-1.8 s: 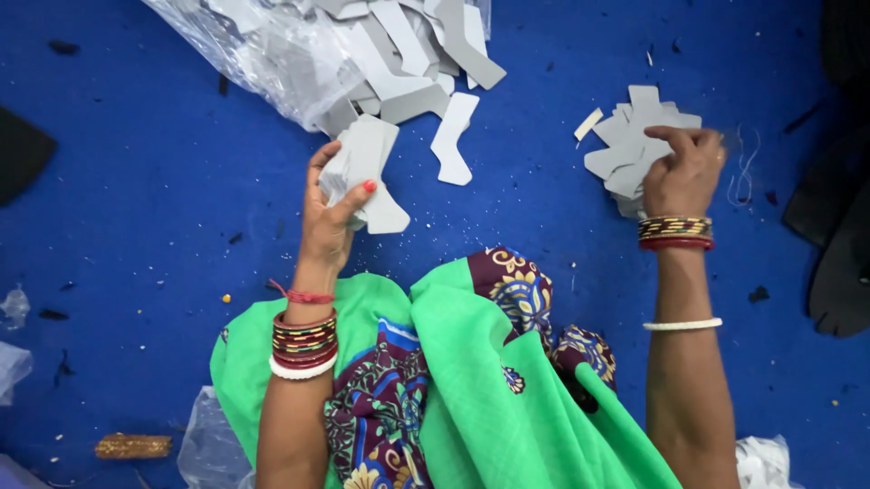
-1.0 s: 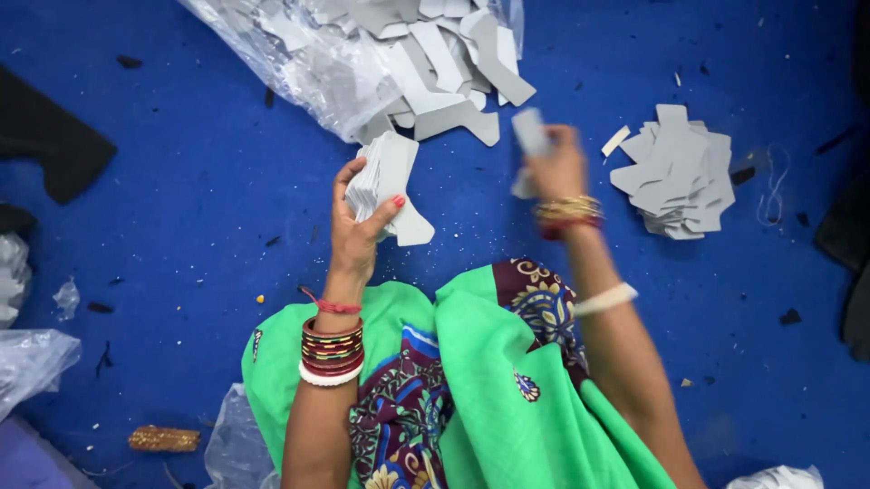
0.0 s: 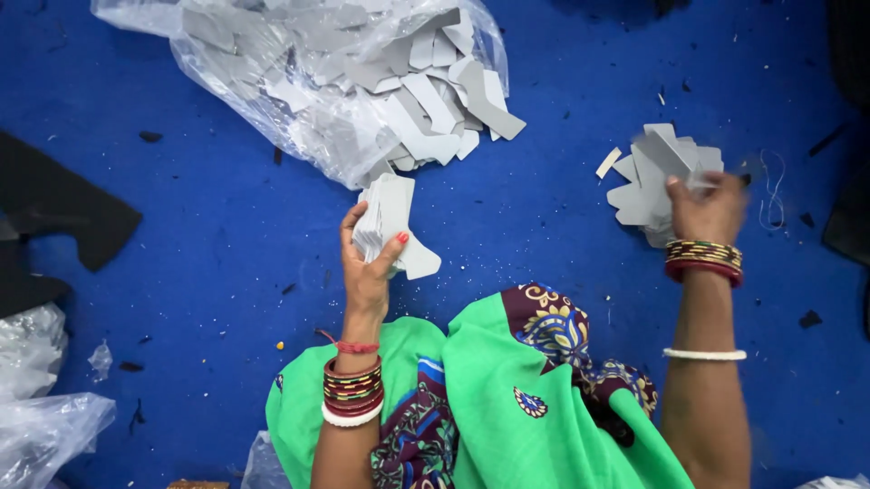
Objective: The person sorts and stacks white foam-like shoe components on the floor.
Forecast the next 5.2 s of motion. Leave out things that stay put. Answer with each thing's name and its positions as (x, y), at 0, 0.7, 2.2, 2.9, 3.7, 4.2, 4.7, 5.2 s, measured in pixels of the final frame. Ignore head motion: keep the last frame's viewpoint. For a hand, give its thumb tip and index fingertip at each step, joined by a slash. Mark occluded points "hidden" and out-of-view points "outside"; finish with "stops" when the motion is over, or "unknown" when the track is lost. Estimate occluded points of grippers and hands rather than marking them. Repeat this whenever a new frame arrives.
thick stack of grey foam pieces: (389, 221) (390, 223) (349, 220) (375, 218) (387, 218) (385, 214) (382, 214) (377, 213)
boot-shaped foam piece: (484, 103) (522, 144) hidden hidden hidden hidden hidden hidden
boot-shaped foam piece: hidden hidden (485, 242) (493, 247) (526, 197) (499, 258) (503, 241) (638, 165)
left hand: (403, 238)/(366, 204) (400, 242)/(363, 207) (370, 235)/(324, 211) (398, 234)/(357, 202) (404, 241)/(363, 201) (406, 237)/(364, 199) (401, 234)/(358, 198) (395, 234)/(353, 199)
right hand: (671, 182)/(705, 178) (544, 142)/(539, 134) (501, 246)/(509, 204) (516, 271)/(515, 240) (558, 233)/(559, 228) (535, 253)/(534, 243) (541, 242)/(537, 237) (632, 205)/(641, 195)

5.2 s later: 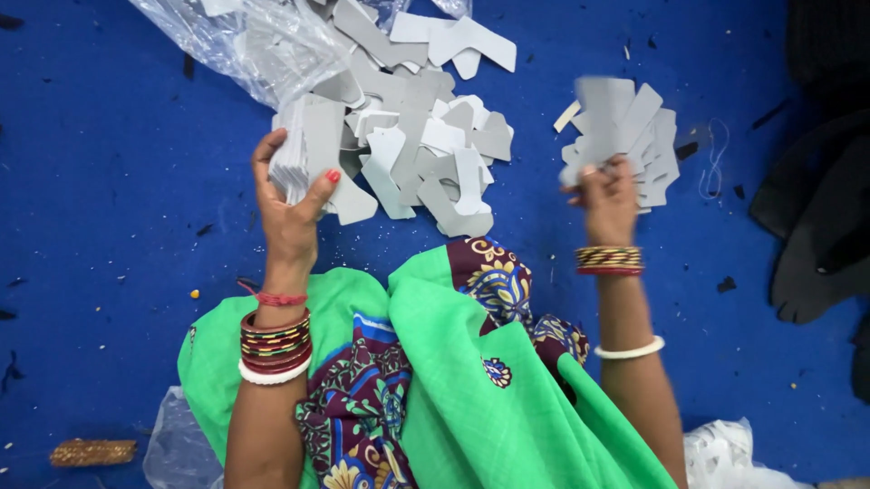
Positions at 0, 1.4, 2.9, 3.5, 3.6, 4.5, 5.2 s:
thick stack of grey foam pieces: (313, 152) (354, 163) (133, 234) stops
slim stack of grey foam pieces: hidden hidden (326, 195) (350, 187) (351, 187) (342, 177) (333, 176)
boot-shaped foam piece: hidden hidden hidden (454, 94) (435, 116) hidden hidden
left hand: (335, 178)/(285, 134) (375, 204)/(332, 140) (313, 196)/(320, 173) (323, 185)/(342, 160) (328, 184)/(343, 158) (323, 181)/(318, 140) (324, 186)/(319, 165)
right hand: (589, 168)/(598, 158) (382, 222)/(389, 186) (391, 192)/(376, 170) (463, 129)/(465, 119) (445, 148)/(446, 135) (438, 173)/(446, 175) (463, 195)/(471, 171)

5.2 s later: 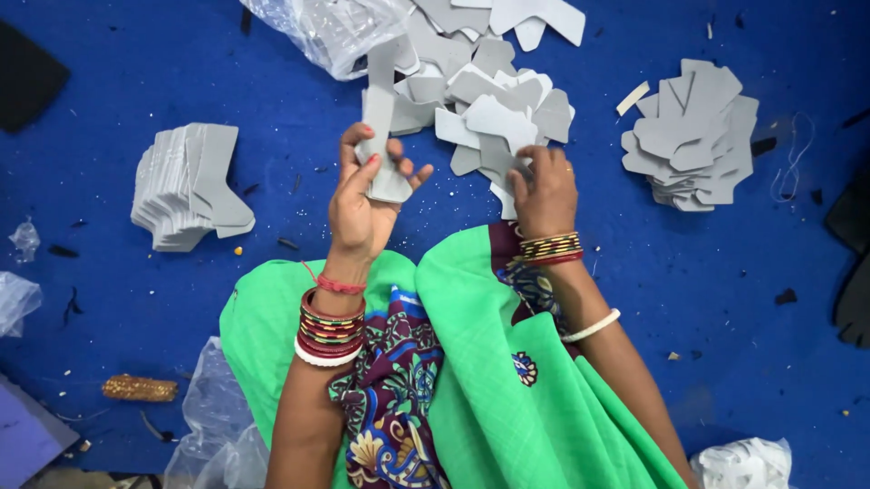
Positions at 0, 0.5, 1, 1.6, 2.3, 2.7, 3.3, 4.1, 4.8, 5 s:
slim stack of grey foam pieces: (382, 143) (407, 166) (370, 144) (390, 153) (381, 149) (387, 147) (390, 148) (400, 149) (417, 157) (432, 163)
boot-shaped foam piece: (500, 122) (428, 144) hidden hidden hidden hidden hidden hidden hidden hidden
boot-shaped foam piece: hidden (500, 125) (500, 125) (498, 131) (496, 149) (610, 91) (696, 121) (696, 121) hidden hidden
boot-shaped foam piece: hidden hidden hidden hidden hidden (495, 103) (494, 99) (509, 132) (550, 132) (528, 138)
left hand: (372, 152)/(369, 130) (387, 155)/(398, 123) (352, 146)/(364, 127) (374, 150)/(390, 130) (371, 154)/(377, 132) (368, 146)/(378, 128) (375, 148)/(385, 127) (389, 146)/(400, 127) (410, 154)/(424, 135) (433, 165)/(443, 148)
right hand: (511, 174)/(523, 149) (455, 183)/(447, 160) (499, 165)/(519, 160) (491, 175)/(507, 166) (512, 121)/(500, 88) (647, 133)/(660, 119) (499, 144)/(524, 118) (522, 167)/(548, 147) (559, 170)/(549, 171) (548, 168)/(534, 165)

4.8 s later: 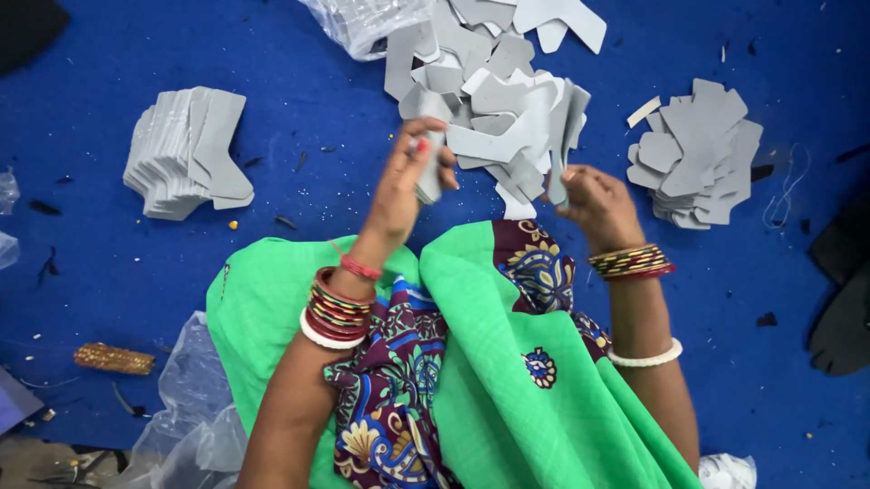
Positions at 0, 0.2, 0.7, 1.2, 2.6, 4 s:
slim stack of grey foam pieces: (430, 147) (444, 155) (412, 140) (421, 138) (399, 131) (420, 143)
fanned pile of grey foam pieces: (696, 153) (696, 153) (696, 153) (696, 153) (694, 153) (720, 169)
boot-shaped foam piece: (564, 136) (543, 140) (711, 138) hidden hidden hidden
boot-shaped foam piece: hidden (501, 129) (504, 133) (531, 123) (709, 132) hidden
left hand: (423, 143)/(439, 126) (444, 156)/(456, 141) (404, 133)/(420, 116) (405, 134)/(426, 111) (396, 138)/(398, 110) (420, 150)/(433, 125)
right hand: (567, 175)/(556, 176) (558, 171)/(544, 167) (523, 165)/(551, 157) (532, 157)/(537, 142) (718, 173)/(750, 160) (526, 196)/(544, 176)

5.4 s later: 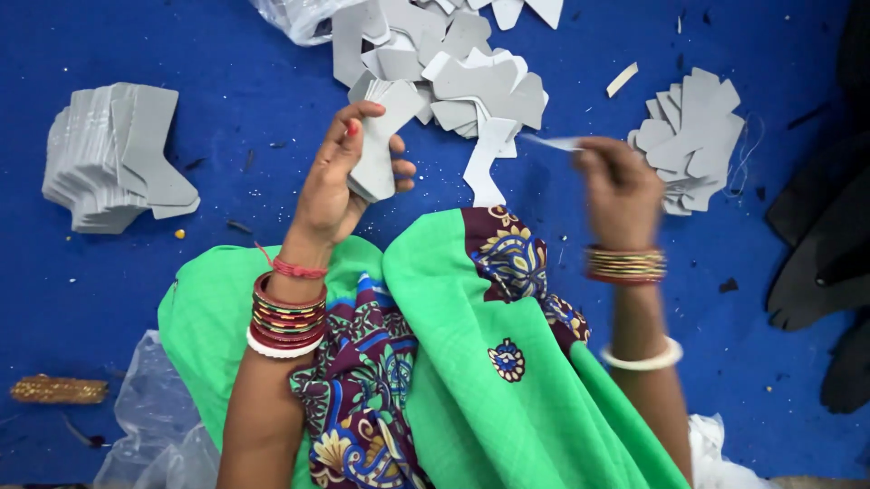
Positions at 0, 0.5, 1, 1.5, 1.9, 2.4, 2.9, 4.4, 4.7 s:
slim stack of grey foam pieces: (381, 136) (376, 131) (374, 136) (381, 137) (373, 137) (374, 144) (359, 129) (351, 135) (369, 138)
boot-shaped foam piece: (551, 141) (690, 137) hidden hidden hidden hidden hidden hidden hidden
boot-shaped foam piece: (478, 84) (478, 84) (455, 78) (469, 82) (484, 76) (379, 139) hidden hidden hidden
boot-shaped foam piece: hidden hidden hidden hidden hidden (458, 82) (458, 82) (460, 76) (488, 109)
left hand: (354, 126)/(379, 110) (357, 128)/(375, 117) (354, 129)/(375, 118) (362, 126)/(384, 113) (358, 126)/(379, 112) (354, 129)/(371, 98) (345, 122)/(357, 109) (342, 129)/(354, 113) (354, 130)/(369, 114)
right hand: (589, 152)/(585, 143) (561, 113)/(567, 101) (482, 87)/(480, 74) (476, 103)/(483, 74) (501, 76)/(486, 55) (406, 167)/(371, 150) (463, 189)/(499, 170) (464, 99)/(478, 67) (497, 125)/(507, 115)

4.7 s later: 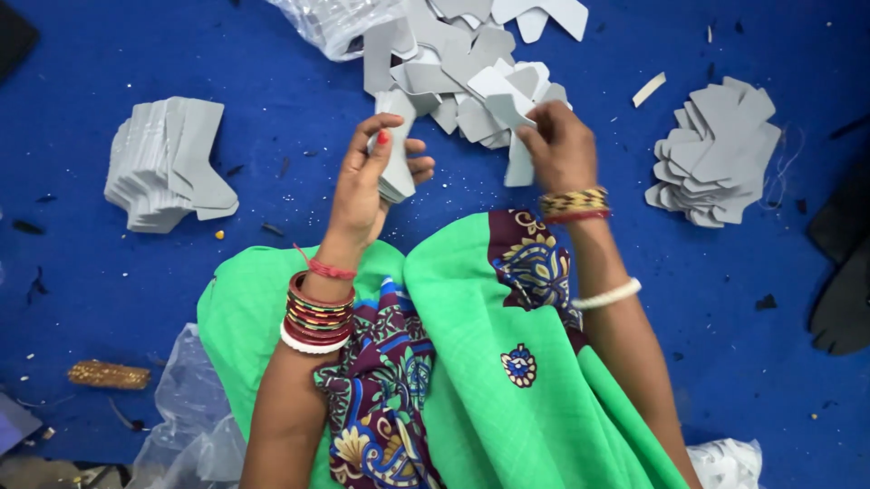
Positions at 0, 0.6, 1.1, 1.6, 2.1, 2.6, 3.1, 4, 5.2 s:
slim stack of grey foam pieces: (394, 144) (426, 163) (424, 160) (415, 157) (421, 153) (419, 134) (395, 139) stops
boot-shaped foam piece: (510, 115) (549, 125) (746, 116) (734, 142) hidden hidden hidden hidden hidden
boot-shaped foam piece: hidden (527, 96) (527, 96) (508, 103) (526, 169) (483, 140) hidden hidden hidden
left hand: (381, 136)/(395, 121) (415, 154)/(436, 137) (411, 149)/(431, 133) (401, 147)/(422, 131) (411, 144)/(432, 128) (433, 160)/(435, 127) (384, 141)/(397, 125) (383, 141)/(394, 125) (396, 145)/(398, 116)
right hand: (520, 132)/(530, 122) (562, 165)/(562, 148) (727, 141)/(735, 115) (497, 132)/(508, 107) (532, 169)/(542, 155) (474, 133)/(472, 104) (699, 136)/(775, 130) (707, 155)/(767, 144) (472, 124)/(480, 125)

